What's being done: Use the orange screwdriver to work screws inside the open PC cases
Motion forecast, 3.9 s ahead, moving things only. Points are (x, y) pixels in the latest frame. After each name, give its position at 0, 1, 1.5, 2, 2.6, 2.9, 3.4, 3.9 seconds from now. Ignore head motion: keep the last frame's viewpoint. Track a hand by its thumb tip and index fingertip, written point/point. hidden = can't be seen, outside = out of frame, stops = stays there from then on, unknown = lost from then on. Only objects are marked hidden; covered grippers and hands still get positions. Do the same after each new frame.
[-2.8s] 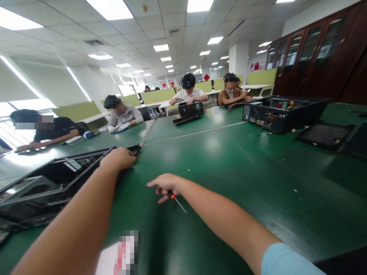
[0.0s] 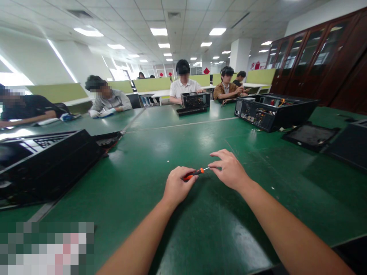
orange and black screwdriver: (198, 172) (200, 178) (240, 242) (290, 202) (346, 157) (274, 138) (270, 142) (264, 145)
black PC case with white-labelled power supply: (351, 145) (351, 145) (351, 145) (303, 181) (203, 173) (204, 170) stops
teal CPU cooler fan: hidden hidden outside outside outside (248, 141) (251, 130) (248, 141)
left hand: (197, 177)/(196, 173) (198, 182)/(198, 177) (215, 144)/(216, 143) (258, 156)/(247, 157) (198, 158)/(199, 137) (228, 169)/(235, 139) (198, 172)/(221, 157) (195, 178)/(222, 168)
right hand: (211, 168)/(208, 168) (212, 174)/(211, 176) (219, 274)/(206, 209) unknown

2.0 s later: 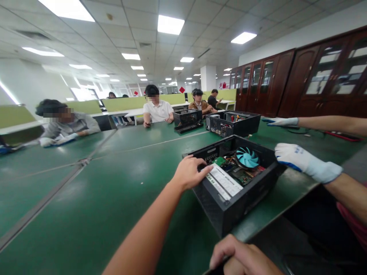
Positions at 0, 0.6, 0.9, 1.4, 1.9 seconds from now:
orange and black screwdriver: (218, 196) (246, 160) (227, 150) (227, 153) (223, 156)
black PC case with white-labelled power supply: (235, 180) (172, 190) (174, 187) stops
teal CPU cooler fan: (247, 157) (247, 157) (198, 163) (184, 164) (183, 171)
left hand: (212, 167)/(208, 168) (167, 177)/(170, 157) (196, 182)/(201, 154) (167, 189)/(188, 172) (166, 195)/(190, 182)
right hand: outside/(208, 274) (247, 148)/(238, 151) (226, 136)/(223, 143) (226, 141)/(223, 148) (224, 143)/(220, 149)

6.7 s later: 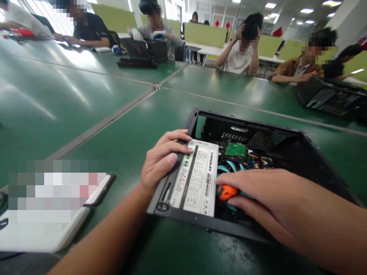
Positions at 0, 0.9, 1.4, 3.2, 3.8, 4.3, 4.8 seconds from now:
orange and black screwdriver: hidden (241, 128) (224, 144) (141, 126) (227, 169) (261, 197) (235, 184)
black PC case with white-labelled power supply: (252, 180) (265, 190) (264, 191) (28, 84) outside outside hidden
left hand: (177, 157)/(192, 156) (176, 156)/(191, 155) (176, 156)/(190, 155) (108, 78)/(105, 84) (207, 130)/(201, 132) (248, 210)/(233, 203) (238, 189)/(236, 181)

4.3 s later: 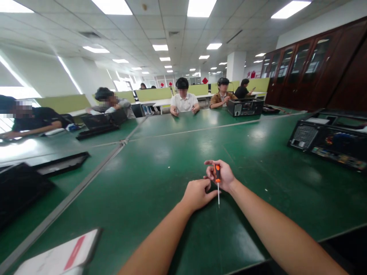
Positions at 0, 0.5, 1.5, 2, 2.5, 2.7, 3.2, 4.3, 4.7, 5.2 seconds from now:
orange and black screwdriver: (218, 178) (202, 180) (204, 173) (204, 176) (203, 174) (203, 175) (203, 174) (204, 175) (204, 174) (204, 172)
left hand: (217, 192)/(207, 194) (204, 181)/(202, 177) (203, 180)/(204, 179) (205, 180)/(207, 178) (203, 179)/(205, 177) (203, 180)/(205, 178) (203, 179)/(204, 175) (204, 180)/(205, 180) stops
right hand: (212, 162)/(205, 165) (203, 180)/(198, 179) (202, 175)/(199, 169) (204, 177)/(202, 163) (202, 176)/(200, 169) (202, 176)/(200, 171) (202, 174)/(199, 168) (204, 175)/(202, 172) stops

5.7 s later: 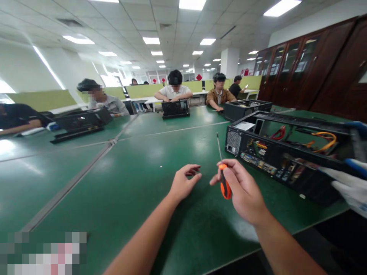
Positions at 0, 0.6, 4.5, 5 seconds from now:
orange and black screwdriver: (223, 173) (329, 209) (230, 148) (217, 159)
black PC case with colourful motherboard and cables: (287, 154) (255, 152) (221, 175) (212, 178)
left hand: (202, 175)/(203, 168) (237, 141)/(225, 152) (191, 187)/(192, 159) unknown
right hand: (225, 170)/(218, 168) (291, 200)/(309, 194) (229, 151)/(222, 145) (216, 157)/(212, 157)

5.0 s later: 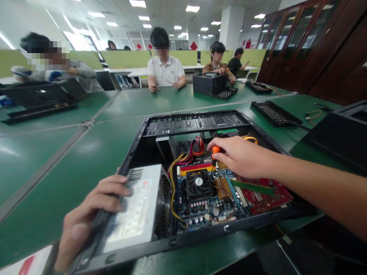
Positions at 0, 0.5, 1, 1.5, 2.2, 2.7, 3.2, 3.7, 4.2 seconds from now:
orange and black screwdriver: (215, 157) (213, 157) (224, 162) (216, 170) (178, 185) (176, 190) (177, 168) (190, 147) (318, 213)
black PC case with colourful motherboard and cables: (209, 181) (200, 181) (200, 181) (200, 181) (195, 188) (191, 190) (188, 192) (207, 195) (214, 176)
black CPU cooler fan: (199, 183) (199, 183) (199, 183) (199, 183) (199, 183) (199, 183) (199, 183) (199, 183) (194, 171)
right hand: (215, 154)/(209, 153) (212, 155)/(207, 152) (224, 159)/(214, 158) (213, 170)/(214, 171) (177, 188)/(170, 188) (174, 190)/(169, 187) (175, 168)/(170, 166) (197, 140)/(188, 141) (296, 167)/(271, 159)

